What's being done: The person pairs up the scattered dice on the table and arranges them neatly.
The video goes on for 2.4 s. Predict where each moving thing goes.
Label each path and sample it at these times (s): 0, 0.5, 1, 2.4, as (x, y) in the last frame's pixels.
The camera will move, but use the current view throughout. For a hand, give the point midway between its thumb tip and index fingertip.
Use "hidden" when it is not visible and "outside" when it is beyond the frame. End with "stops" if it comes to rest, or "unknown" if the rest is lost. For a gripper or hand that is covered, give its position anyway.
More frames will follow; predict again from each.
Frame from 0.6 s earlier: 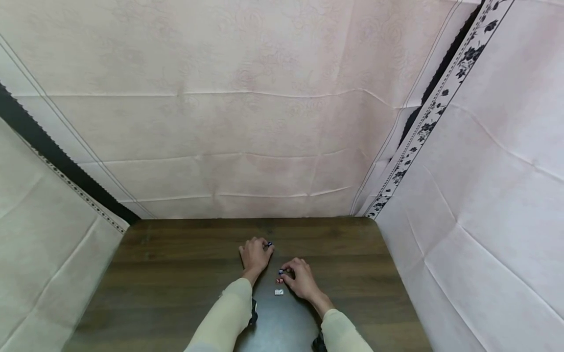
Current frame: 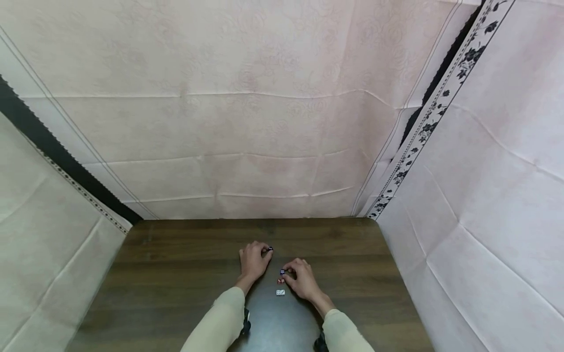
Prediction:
dark blue die: (271, 249) (273, 258) (275, 270) (279, 273)
left hand: (269, 250) (272, 260) (273, 272) (276, 273)

